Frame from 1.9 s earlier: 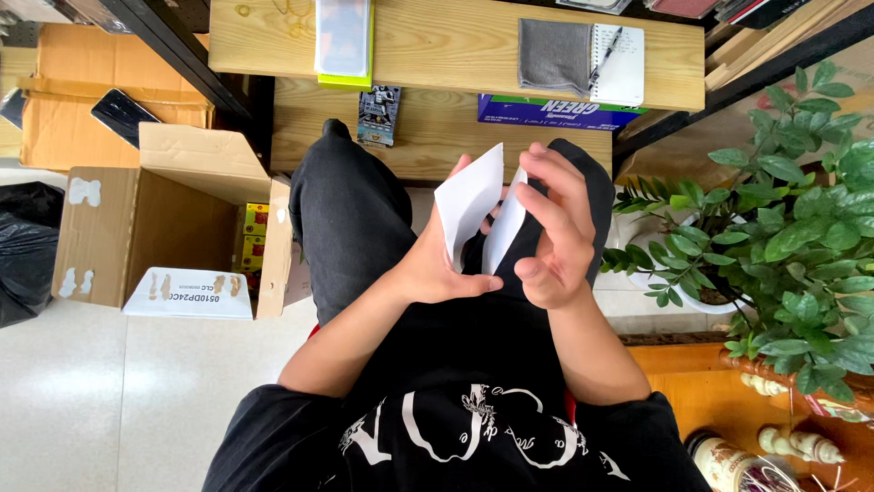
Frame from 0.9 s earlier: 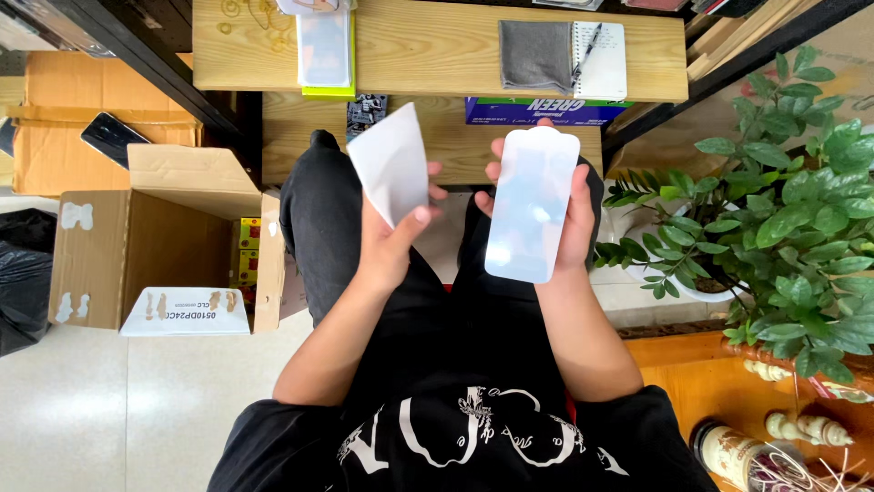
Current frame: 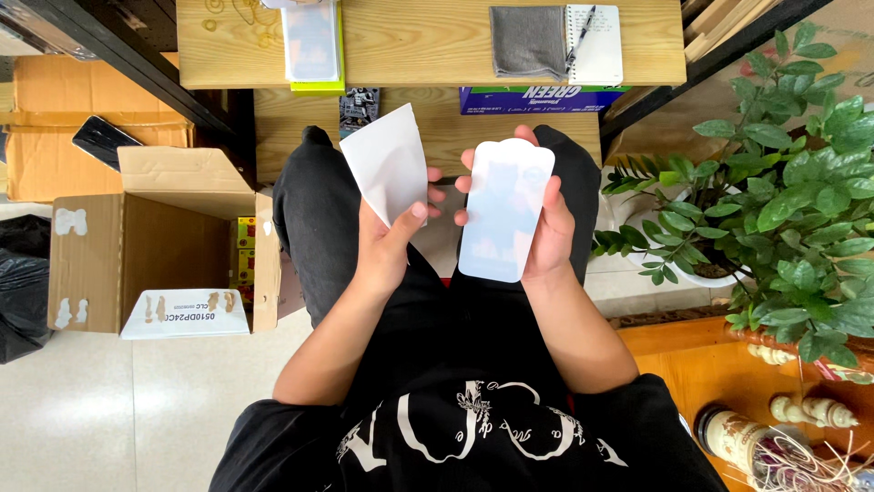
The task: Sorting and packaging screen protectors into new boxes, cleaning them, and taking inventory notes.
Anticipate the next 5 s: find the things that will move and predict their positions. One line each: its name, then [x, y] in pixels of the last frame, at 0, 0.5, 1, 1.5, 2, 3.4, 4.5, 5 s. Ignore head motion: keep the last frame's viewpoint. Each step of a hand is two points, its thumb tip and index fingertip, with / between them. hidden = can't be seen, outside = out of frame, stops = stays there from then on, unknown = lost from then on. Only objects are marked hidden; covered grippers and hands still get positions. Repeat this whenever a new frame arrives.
tiger-print glass screen protector: [504, 210] [500, 206] [496, 206] [495, 205] [495, 208] [494, 213] [490, 205] [488, 203]
left hand: [426, 207]/[417, 172] [447, 216]/[430, 179] [451, 213]/[436, 179] [448, 211]/[435, 178] [446, 215]/[434, 180] [447, 220]/[437, 184] [441, 213]/[421, 176] [441, 209]/[421, 174]
right hand: [554, 179]/[519, 129] [548, 170]/[514, 123] [542, 167]/[506, 122] [539, 168]/[503, 124] [539, 171]/[502, 126] [538, 181]/[501, 132] [532, 169]/[495, 125] [530, 165]/[493, 122]

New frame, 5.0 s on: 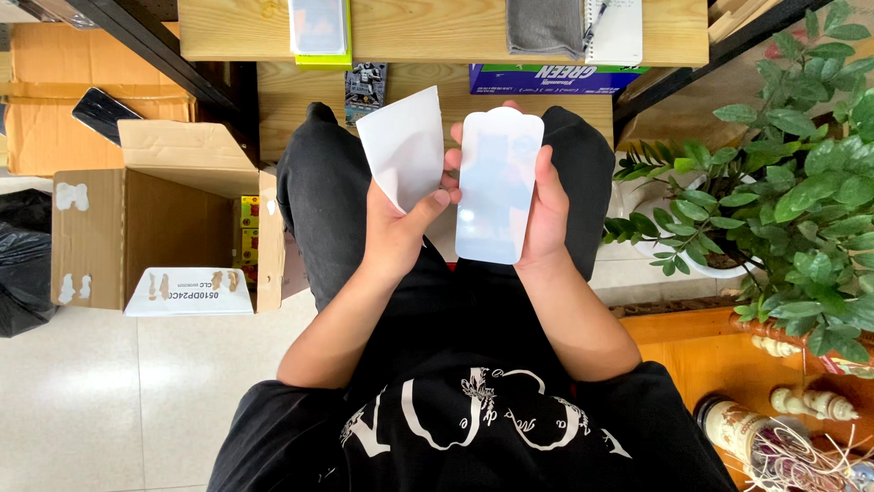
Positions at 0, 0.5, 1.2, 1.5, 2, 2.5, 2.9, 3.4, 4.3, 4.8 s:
tiger-print glass screen protector: [498, 186] [497, 185] [499, 187] [499, 187] [499, 192] [499, 198] [499, 192] [481, 188] [453, 183] [449, 184]
white paper sleeve: [403, 148] [404, 147] [403, 149] [403, 150] [403, 151] [405, 152] [401, 147] [461, 165] [416, 133] [410, 131]
left hand: [450, 192]/[430, 154] [447, 191]/[428, 156] [449, 191]/[426, 152] [448, 194]/[428, 156] [447, 193]/[427, 156] [446, 193]/[429, 158] [444, 188]/[427, 152] [480, 197]/[472, 155] [407, 161]/[465, 157] [400, 157]/[468, 150]
right hand: [545, 147]/[507, 101] [546, 144]/[503, 103] [545, 147]/[506, 102] [545, 148]/[506, 103] [546, 153]/[507, 107] [545, 165]/[507, 115] [545, 158]/[506, 107] [475, 166]/[525, 104] [457, 239]/[446, 176] [465, 257]/[451, 188]

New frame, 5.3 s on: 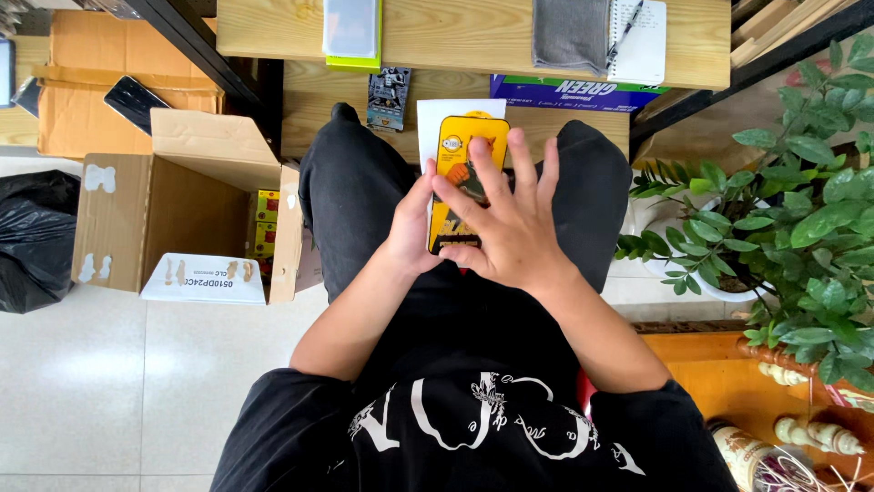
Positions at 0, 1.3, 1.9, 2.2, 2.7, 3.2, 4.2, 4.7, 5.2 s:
tiger-print glass screen protector: [468, 178] [483, 199] [461, 185] [456, 181] [465, 186] [525, 190] [654, 198] [645, 169] [647, 172]
white paper sleeve: [430, 131] [457, 144] [422, 133] [413, 129] [425, 137] [509, 189] [493, 201] [482, 196] [487, 190]
left hand: [431, 161]/[479, 146] [448, 173]/[501, 171] [420, 164]/[482, 158] [413, 163]/[473, 148] [431, 178]/[478, 154] [511, 238]/[519, 167] [458, 194]/[486, 188] [475, 194]/[485, 186] [467, 188]/[485, 181]
right hand: [442, 259]/[435, 181] [475, 238]/[457, 167] [498, 211]/[503, 127] [496, 204]/[506, 127] [501, 208]/[521, 134] [508, 210]/[543, 123] [740, 204]/[745, 119] [725, 187]/[758, 116] [704, 195]/[784, 139]

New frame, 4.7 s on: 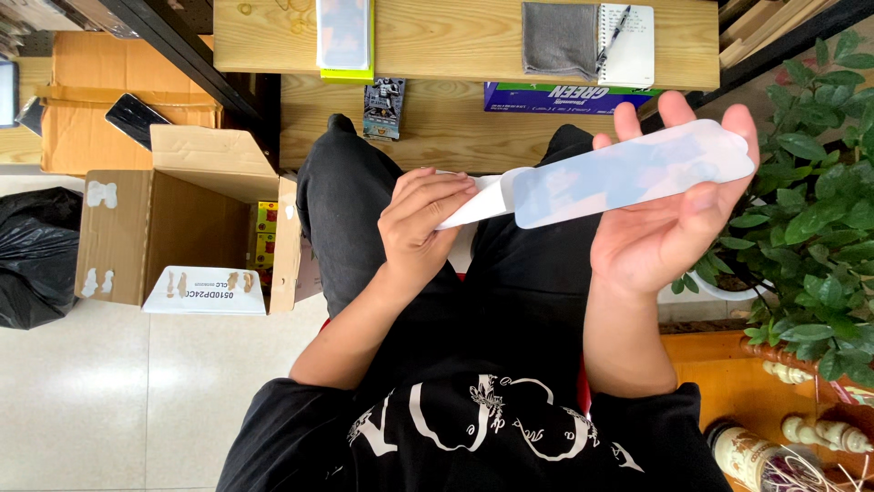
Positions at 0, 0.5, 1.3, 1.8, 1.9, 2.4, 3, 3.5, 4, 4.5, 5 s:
white paper sleeve: [474, 204] [478, 197] [535, 189] [531, 213] [528, 214] [530, 212] [523, 215] [506, 214] [467, 214] [436, 212] [431, 204]
left hand: [467, 202]/[476, 194] [458, 196]/[476, 189] [394, 191]/[411, 203] [381, 199]/[389, 219] [384, 196]/[395, 216] [393, 179]/[410, 154] [348, 176]/[418, 117] [339, 177]/[411, 113] [483, 238]/[493, 162] [426, 217]/[457, 143] [411, 186]/[444, 124]
right hand: [708, 190]/[739, 119] [687, 198]/[763, 141] [534, 206]/[607, 146] [559, 206]/[593, 143] [555, 205]/[583, 148] [561, 199]/[583, 150] [551, 199]/[565, 152] [520, 203]/[540, 157] [483, 231]/[485, 178] [471, 243]/[465, 216] [495, 224]/[494, 186]

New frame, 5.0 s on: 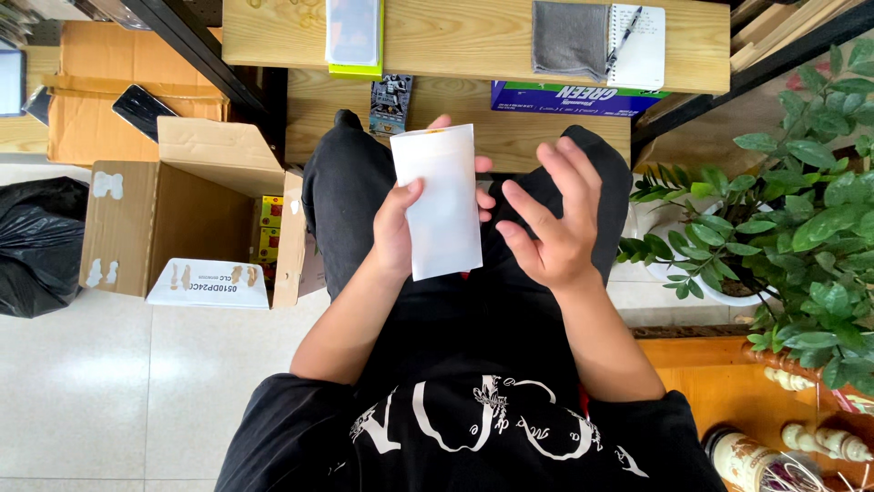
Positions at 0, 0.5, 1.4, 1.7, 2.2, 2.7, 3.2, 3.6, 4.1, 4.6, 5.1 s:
white paper sleeve: [438, 202] [428, 187] [432, 111] [447, 83] [456, 71] [478, 70] [481, 74] [467, 80] [478, 82] stops
left hand: [419, 184]/[452, 122] [409, 158]/[424, 112] [402, 64]/[431, 39] [427, 38]/[445, 17] [439, 76]/[418, 63] [469, 63]/[442, 63] [468, 70]/[439, 71] [451, 70]/[422, 37] [457, 80]/[458, 73] [462, 75]/[454, 73] [454, 76]/[445, 77]
right hand: [502, 224]/[502, 186] [513, 185]/[533, 202] [585, 121]/[577, 121] [492, 84]/[479, 90] [485, 91]/[500, 86] [495, 68]/[517, 77] [498, 63]/[523, 78] [505, 80]/[517, 57] [510, 73]/[504, 73] [493, 73]/[518, 67] [492, 68]/[518, 79]

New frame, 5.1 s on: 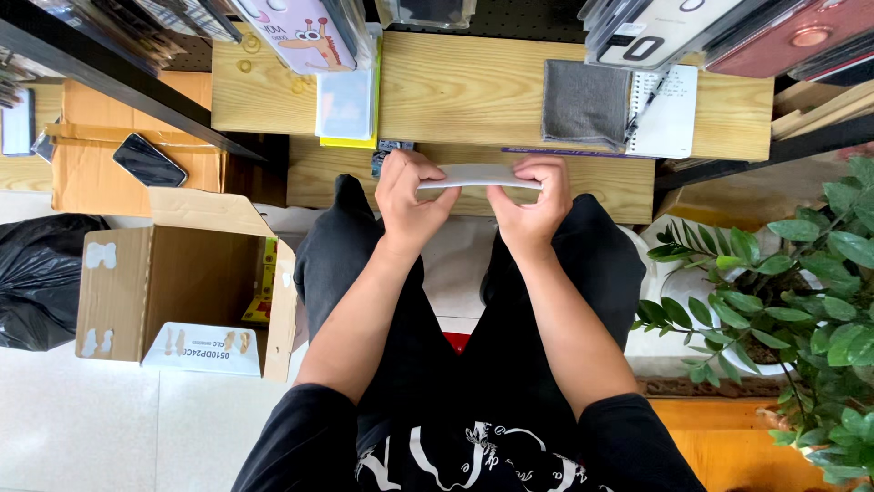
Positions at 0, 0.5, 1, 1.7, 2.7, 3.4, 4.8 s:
white paper sleeve: [479, 176] [461, 161] [339, 106] hidden hidden hidden hidden
stack of sleeved screen protectors: [344, 100] [344, 100] [344, 100] [339, 90] [473, 107] [481, 87] [493, 83]
left hand: [451, 172]/[439, 181] [441, 147]/[445, 135] [315, 89]/[309, 80] [358, 113]/[309, 80] [470, 153]/[430, 90] [483, 130]/[452, 65] [505, 122]/[455, 64]
right hand: [493, 165]/[521, 181] [476, 175]/[481, 192] [456, 190]/[462, 182] [458, 192]/[462, 183] [465, 151]/[468, 134] [480, 102]/[504, 72] [487, 104]/[519, 73]

